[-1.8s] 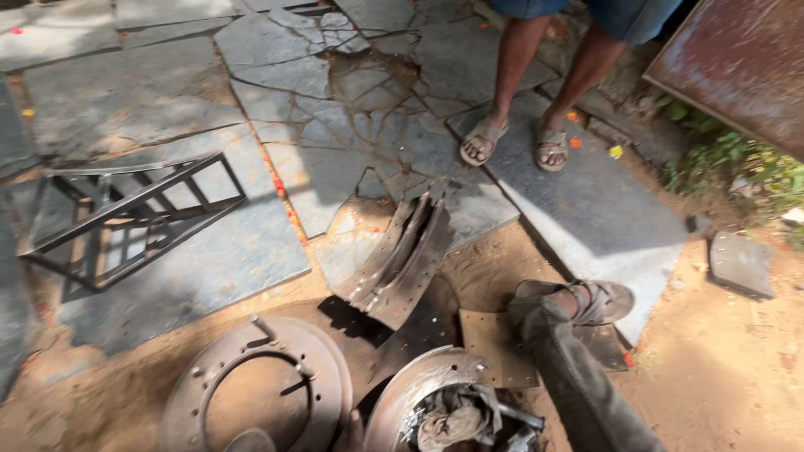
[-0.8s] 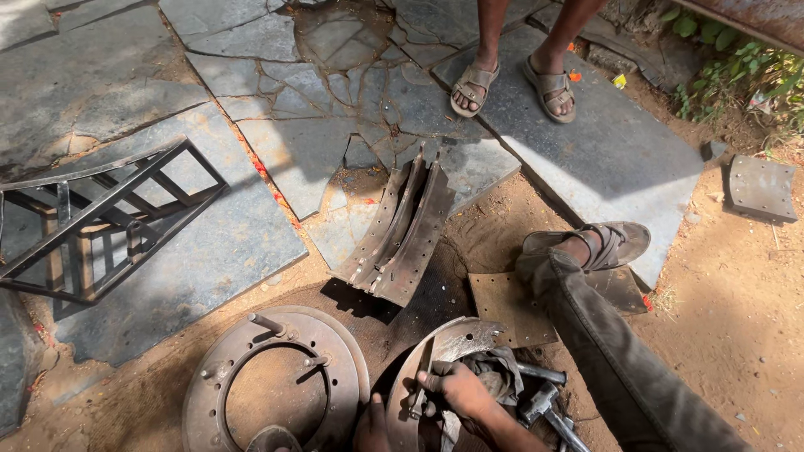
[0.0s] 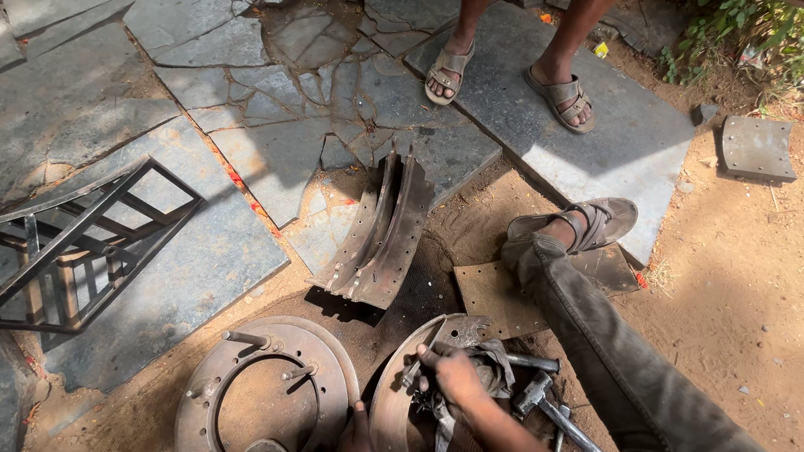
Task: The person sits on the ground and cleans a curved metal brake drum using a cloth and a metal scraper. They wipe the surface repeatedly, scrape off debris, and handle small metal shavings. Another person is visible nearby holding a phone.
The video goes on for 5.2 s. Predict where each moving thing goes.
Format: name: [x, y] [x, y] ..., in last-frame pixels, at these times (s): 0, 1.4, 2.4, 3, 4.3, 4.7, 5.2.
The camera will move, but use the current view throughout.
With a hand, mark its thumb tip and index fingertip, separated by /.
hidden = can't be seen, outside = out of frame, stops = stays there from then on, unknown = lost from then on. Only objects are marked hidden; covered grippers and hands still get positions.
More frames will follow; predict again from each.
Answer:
narrow metal scraper: [423, 352] [402, 397] [425, 353] [433, 353] [424, 349] [435, 347] [388, 434]
right hand: [410, 357]/[411, 371] [400, 387]/[405, 373] [416, 361]/[425, 361] [423, 355]/[431, 363] [416, 347]/[410, 358] [421, 344]/[414, 357] [392, 430]/[386, 412]

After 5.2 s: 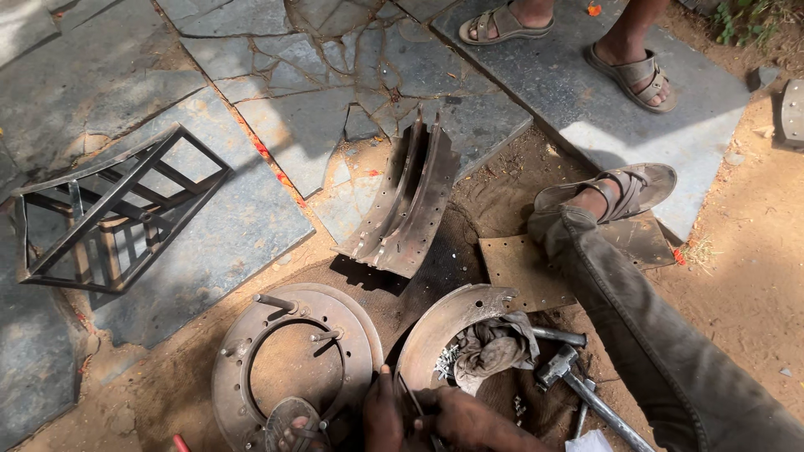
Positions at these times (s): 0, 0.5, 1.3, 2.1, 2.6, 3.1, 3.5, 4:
curved metal brake shoe: [418, 358] [407, 369] [411, 374] [411, 367] [411, 367] [413, 361] [408, 368] [408, 376]
narrow metal scraper: [413, 404] [420, 372] [423, 440] outside outside outside outside outside
right hand: [418, 400]/[412, 383] [413, 400]/[409, 364] outside/[412, 429] outside outside outside outside outside

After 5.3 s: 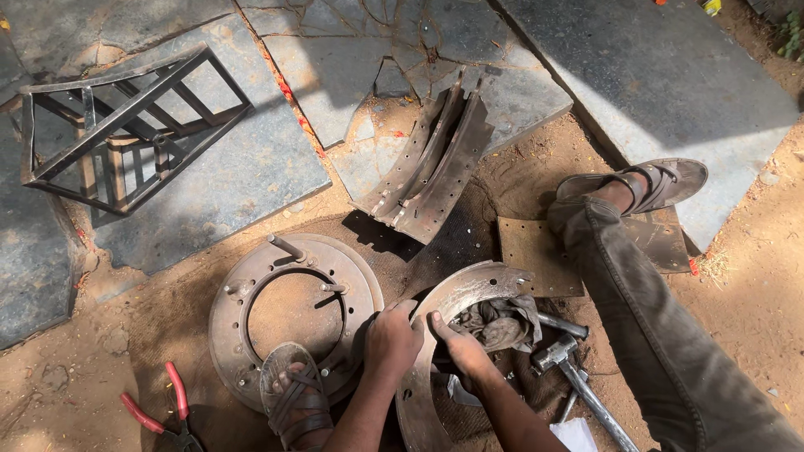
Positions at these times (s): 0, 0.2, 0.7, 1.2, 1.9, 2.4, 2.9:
curved metal brake shoe: [425, 329] [431, 333] [423, 290] [405, 309] [420, 295] [447, 265] [447, 265]
left hand: [422, 321]/[411, 306] [430, 324]/[418, 327] [402, 223]/[411, 218] [361, 260]/[372, 300] [334, 251]/[349, 262] [353, 160]/[358, 174] [310, 169]/[308, 164]
right hand: [437, 315]/[430, 331] [431, 323]/[421, 331] [420, 342]/[415, 307] [404, 344]/[403, 303] [398, 347]/[407, 300] [456, 286]/[463, 255] [538, 277]/[543, 259]

